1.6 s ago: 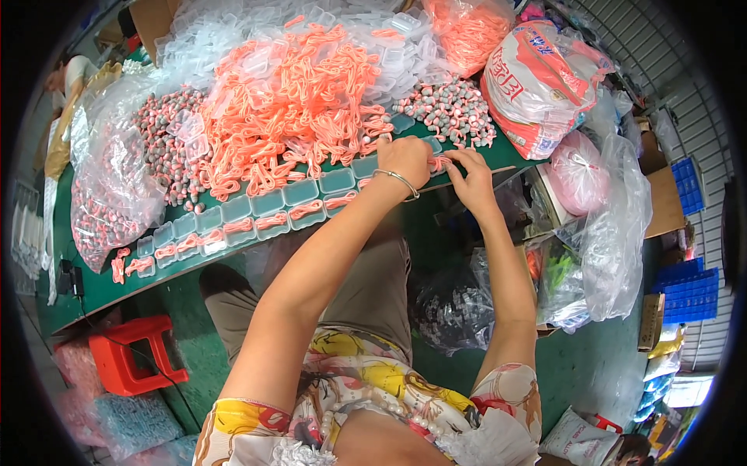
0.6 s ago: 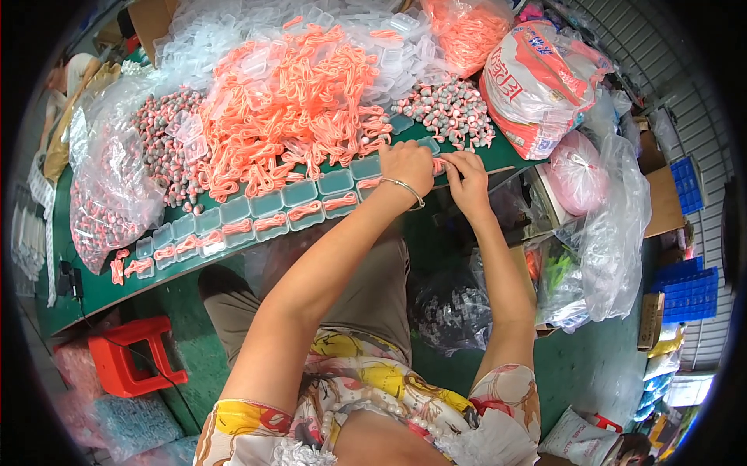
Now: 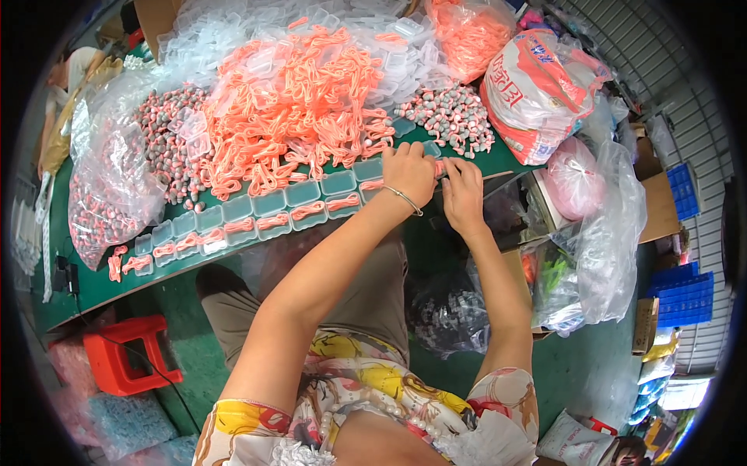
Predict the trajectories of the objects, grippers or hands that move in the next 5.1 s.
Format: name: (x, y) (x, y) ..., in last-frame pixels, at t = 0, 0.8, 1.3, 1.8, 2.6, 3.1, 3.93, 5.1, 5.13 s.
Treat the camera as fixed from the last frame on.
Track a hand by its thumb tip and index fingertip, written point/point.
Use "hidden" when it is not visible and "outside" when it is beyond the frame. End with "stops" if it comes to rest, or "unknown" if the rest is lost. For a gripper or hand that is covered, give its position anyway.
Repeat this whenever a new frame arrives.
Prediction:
pink and gray earplug: hidden hidden hidden hidden hidden hidden hidden (245, 161) (261, 159)
pink and gray earplug: hidden hidden hidden (448, 143) (415, 175) hidden hidden hidden hidden
left hand: (430, 183)/(428, 166) (313, 182)/(310, 167) (201, 183)/(198, 177) (201, 171)/(200, 172) (407, 179)/(403, 176) (401, 176)/(399, 176) (305, 182)/(299, 173) (242, 158)/(244, 151) (255, 156)/(256, 150)
right hand: (446, 181)/(447, 160) (457, 146)/(456, 140) (455, 146)/(455, 138) (454, 147)/(455, 140) (426, 181)/(424, 174) (423, 179)/(423, 174) (442, 128)/(455, 129) (423, 144)/(422, 135) (409, 149)/(407, 140)

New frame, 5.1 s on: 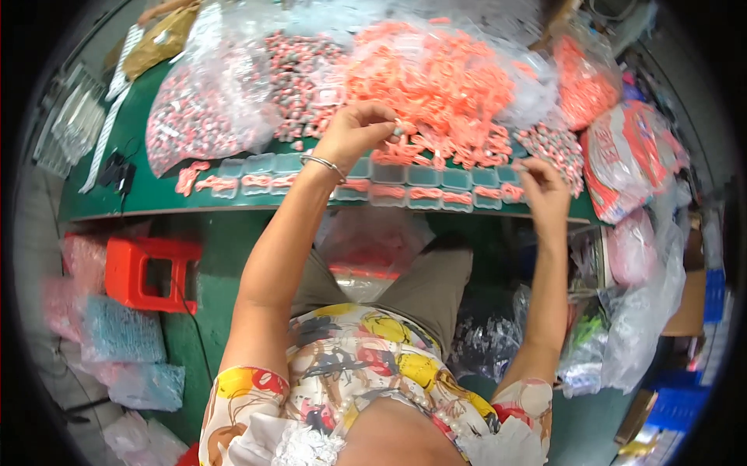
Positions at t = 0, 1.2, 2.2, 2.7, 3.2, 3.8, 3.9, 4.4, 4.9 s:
pink and gray earplug: (517, 165) (493, 195) hidden hidden hidden hidden hidden hidden hidden
pink and gray earplug: hidden hidden hidden hidden hidden (392, 137) (402, 141) (447, 179) hidden
pink and gray earplug: hidden hidden hidden hidden (551, 169) (519, 173) (520, 177) (497, 195) (464, 199)
left hand: (394, 126)/(396, 121) (480, 192)/(482, 192) (471, 186)/(474, 182) (315, 140)/(316, 132) (321, 146)/(320, 142) (383, 145)/(388, 137) (402, 144)/(403, 134) (447, 183)/(447, 170) (453, 204)/(453, 200)
right hand: (522, 173)/(523, 165) (498, 204)/(501, 198) (538, 171)/(540, 168) (548, 165)/(550, 162) (554, 172)/(555, 168) (525, 181)/(523, 171) (526, 186)/(525, 174) (502, 201)/(502, 192) (472, 208)/(473, 201)

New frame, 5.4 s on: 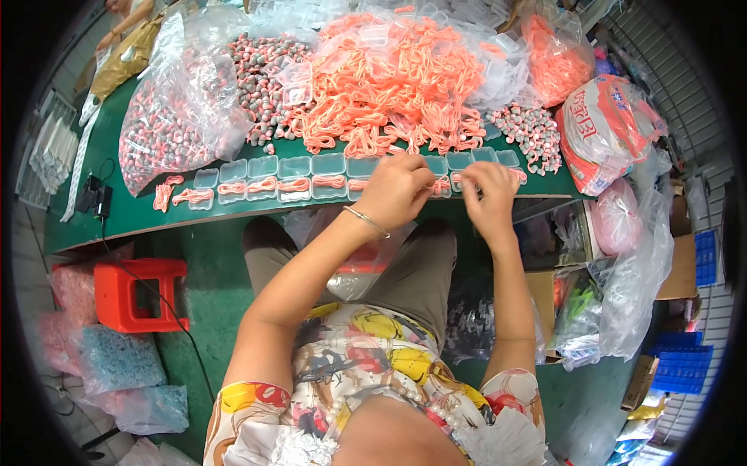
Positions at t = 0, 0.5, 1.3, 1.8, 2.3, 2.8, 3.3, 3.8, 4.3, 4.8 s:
pink and gray earplug: hidden hidden hidden (320, 113) (397, 167) hidden hidden hidden hidden hidden
pink and gray earplug: hidden hidden (482, 135) (483, 154) (457, 177) (416, 188) (411, 187) (411, 188) (412, 187) hidden
left hand: (427, 190)/(428, 185) (291, 141)/(291, 134) (291, 130)/(292, 127) (317, 123)/(317, 119) (396, 171)/(393, 166) (402, 194)/(406, 188) (402, 191)/(401, 186) stops
right hand: (466, 181)/(466, 177) (471, 137)/(473, 132) (481, 140)/(488, 136) (485, 162)/(487, 152) (462, 181)/(463, 171) (424, 194)/(425, 188) (417, 195)/(421, 190) (421, 196)/(423, 192) (422, 192)/(423, 183) (419, 189)/(421, 183)

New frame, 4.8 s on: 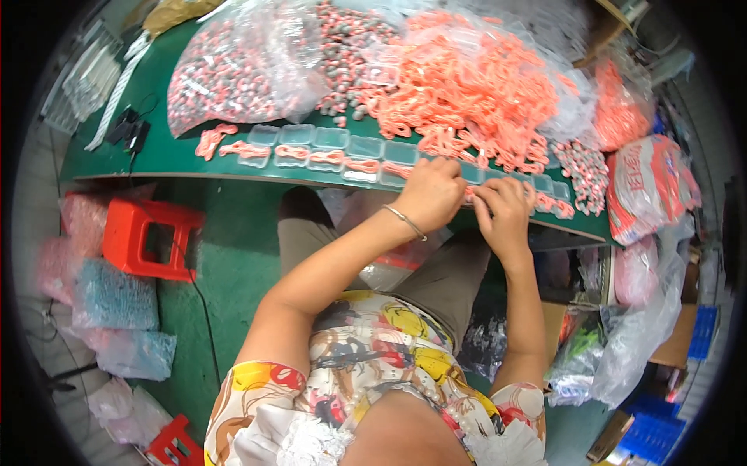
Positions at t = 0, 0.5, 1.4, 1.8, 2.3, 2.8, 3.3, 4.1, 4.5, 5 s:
pink and gray earplug: hidden hidden (374, 133) (400, 156) (412, 171) hidden hidden hidden hidden hidden
pink and gray earplug: hidden hidden hidden hidden (561, 172) (458, 189) (436, 186) hidden hidden hidden
pink and gray earplug: hidden hidden hidden hidden hidden hidden hidden (360, 111) (364, 112) (374, 141)
left hand: (460, 197)/(456, 190) (390, 131)/(399, 123) (376, 139)/(374, 128) (397, 162)/(399, 151) (403, 178)/(405, 171) (424, 187)/(426, 186) (424, 192)/(425, 186) (353, 115)/(351, 107) (358, 111)/(361, 108) (371, 146)/(374, 136)
right hand: (478, 199)/(481, 194) (479, 198)/(483, 189) (565, 176)/(568, 172) (565, 174)/(567, 170) (562, 173)/(566, 171) (461, 195)/(468, 191) (443, 194)/(446, 188) (517, 194)/(519, 189) (584, 184)/(585, 179) (562, 170)/(566, 169)

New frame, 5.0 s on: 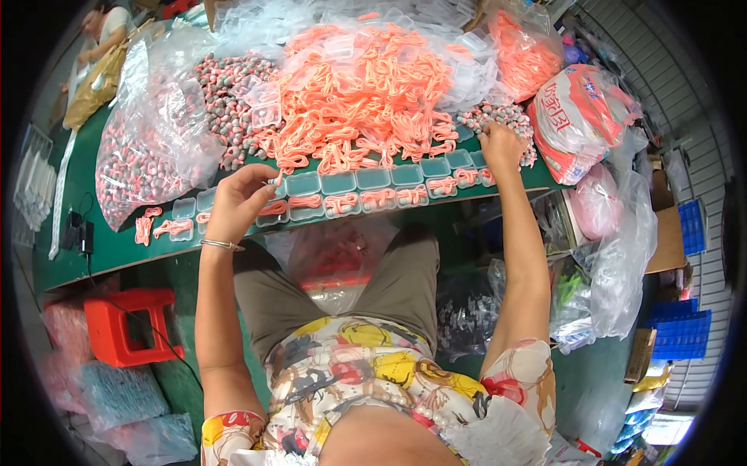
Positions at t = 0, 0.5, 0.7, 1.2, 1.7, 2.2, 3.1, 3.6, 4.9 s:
pink and gray earplug: (277, 181) (266, 191) (265, 191) hidden hidden hidden hidden hidden hidden
pink and gray earplug: hidden (481, 134) (459, 140) (291, 205) (285, 207) hidden hidden hidden hidden
pink and gray earplug: hidden hidden hidden hidden hidden hidden hidden (257, 172) (242, 214)
pink and gray earplug: hidden hidden hidden hidden hidden hidden hidden (466, 119) (301, 197)
left hand: (275, 186)/(276, 176) (263, 197)/(264, 187) (261, 198)/(261, 190) (272, 217)/(271, 213) (271, 216)/(271, 212) (258, 175)/(260, 166) (255, 160)/(255, 157) (255, 174)/(249, 172) (236, 217)/(236, 210)
right hand: (483, 136)/(487, 134) (483, 136)/(483, 132) (463, 143)/(459, 139) (298, 209)/(297, 205) (294, 208)/(293, 204) (302, 206)/(300, 197) (471, 127)/(474, 119) (466, 124)/(471, 120) (304, 199)/(296, 188)

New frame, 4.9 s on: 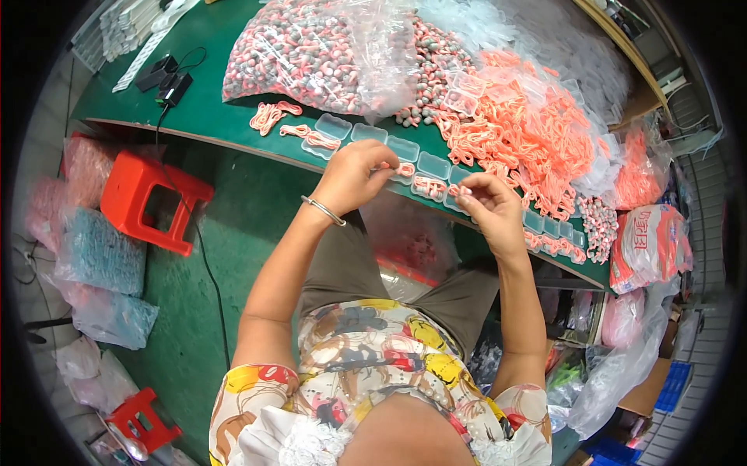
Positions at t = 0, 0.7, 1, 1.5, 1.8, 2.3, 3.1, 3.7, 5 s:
pink and gray earplug: (462, 191) (399, 170) (401, 172) hidden hidden hidden hidden hidden hidden
pink and gray earplug: hidden hidden hidden hidden hidden hidden (377, 134) (364, 151) hidden
pink and gray earplug: hidden hidden hidden hidden hidden hidden (576, 194) (401, 172) hidden
left hand: (387, 169)/(392, 163) (388, 172)/(388, 167) (388, 170)/(387, 165) (401, 120)/(400, 120) (392, 113)/(389, 116) (401, 123)/(396, 118) (374, 135)/(373, 132) (358, 153)/(359, 147) (393, 116)/(387, 121)
right hand: (464, 194)/(463, 181) (409, 179)/(408, 173) (408, 177)/(412, 172) (444, 192)/(445, 187) (495, 211)/(498, 208) (578, 208)/(581, 206) (578, 196)/(580, 192) (405, 179)/(406, 171) (498, 206)/(501, 203)

